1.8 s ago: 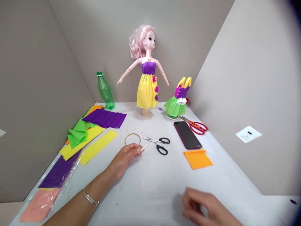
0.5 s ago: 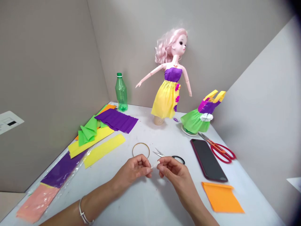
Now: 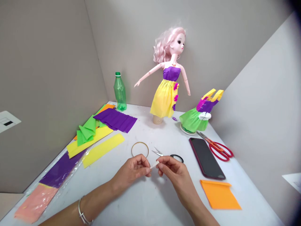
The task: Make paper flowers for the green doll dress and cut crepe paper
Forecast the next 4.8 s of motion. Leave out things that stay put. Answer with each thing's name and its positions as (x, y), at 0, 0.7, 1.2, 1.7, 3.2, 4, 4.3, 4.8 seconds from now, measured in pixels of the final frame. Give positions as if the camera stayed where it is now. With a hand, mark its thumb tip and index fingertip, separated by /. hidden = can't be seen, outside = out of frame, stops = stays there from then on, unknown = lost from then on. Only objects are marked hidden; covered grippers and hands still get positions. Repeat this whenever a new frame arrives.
left hand: (152, 169)/(148, 169) (151, 174)/(150, 169) (148, 172)/(149, 170) (146, 170)/(148, 170) (148, 162)/(147, 164) (147, 162)/(146, 164) stops
right hand: (158, 163)/(157, 163) (156, 168)/(156, 172) (154, 171)/(154, 176) (153, 171)/(153, 176) (156, 164)/(157, 169) (148, 172)/(148, 170) (149, 172)/(148, 170) (148, 171)/(148, 174)

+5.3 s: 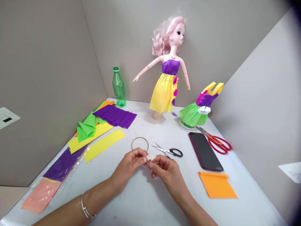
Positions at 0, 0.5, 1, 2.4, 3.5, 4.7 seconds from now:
left hand: (148, 158)/(147, 160) (149, 158)/(147, 159) (149, 158)/(147, 159) (149, 160)/(148, 161) (143, 152)/(141, 155) (128, 156)/(138, 153)
right hand: (148, 162)/(149, 166) (150, 162)/(150, 165) (154, 160)/(153, 157) (159, 158)/(160, 161) (153, 163)/(155, 167) (162, 157)/(161, 159)

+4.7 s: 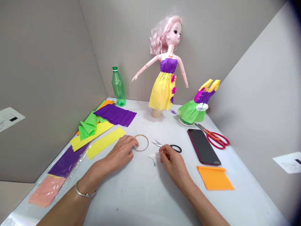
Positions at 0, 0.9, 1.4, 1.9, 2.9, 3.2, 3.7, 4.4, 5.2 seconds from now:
thin gold bangle: (140, 143) (146, 144) (153, 143) (152, 144) (142, 134) (144, 136) (147, 139) (150, 142) (134, 138)
small black-handled scissors: (167, 148) (167, 148) (167, 148) (167, 148) (166, 148) (169, 142) (155, 160) (152, 157) (167, 150)
left hand: (129, 152)/(138, 149) (140, 150)/(143, 153) (143, 152)/(145, 150) (145, 153)/(147, 154) (133, 135)/(132, 135) (135, 137)/(134, 137) (137, 139)/(137, 139) (140, 142)/(138, 145) (135, 138)/(133, 140)
right hand: (162, 153)/(160, 155) (159, 155)/(151, 146) (158, 154)/(152, 150) (156, 154)/(151, 151) (176, 157)/(169, 151) (172, 151)/(169, 142) (157, 162)/(146, 156) (152, 159)/(144, 154) (164, 154)/(160, 147)

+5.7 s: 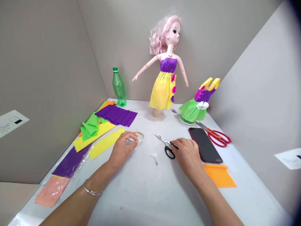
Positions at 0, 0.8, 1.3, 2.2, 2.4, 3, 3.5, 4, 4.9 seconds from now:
left hand: (138, 142)/(137, 143) (152, 155)/(153, 155) (147, 155)/(151, 143) (148, 149)/(148, 148) (150, 151)/(149, 150) (151, 151)/(149, 153) (153, 155)/(151, 155) stops
right hand: (172, 146)/(170, 145) (157, 153)/(157, 157) (160, 150)/(158, 147) (161, 157)/(160, 137) (162, 156)/(162, 137) (160, 157)/(160, 139) (158, 157)/(163, 138) (158, 157)/(162, 138) (159, 158)/(155, 159)

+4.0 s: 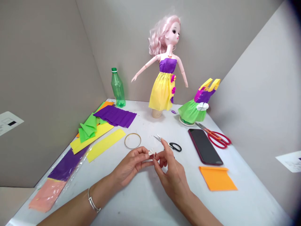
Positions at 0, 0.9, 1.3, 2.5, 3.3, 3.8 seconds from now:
right hand: (157, 159)/(161, 140) (158, 160)/(154, 162) (158, 160)/(155, 164) (158, 159)/(157, 162) (156, 161)/(153, 163) (156, 162)/(153, 164)

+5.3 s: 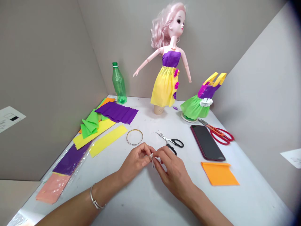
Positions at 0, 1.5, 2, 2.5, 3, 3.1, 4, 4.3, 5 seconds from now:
small white pleated paper flower: (151, 157) (154, 156) (154, 156) (153, 156) (156, 151) (157, 151) (154, 153) (154, 153) (154, 157)
right hand: (157, 159)/(153, 160) (156, 156)/(158, 158) (156, 156)/(158, 157) (155, 156)/(156, 158) (160, 152)/(160, 153) (161, 151)/(160, 153) (158, 154)/(158, 155) (158, 154)/(158, 156) (158, 151)/(155, 156)

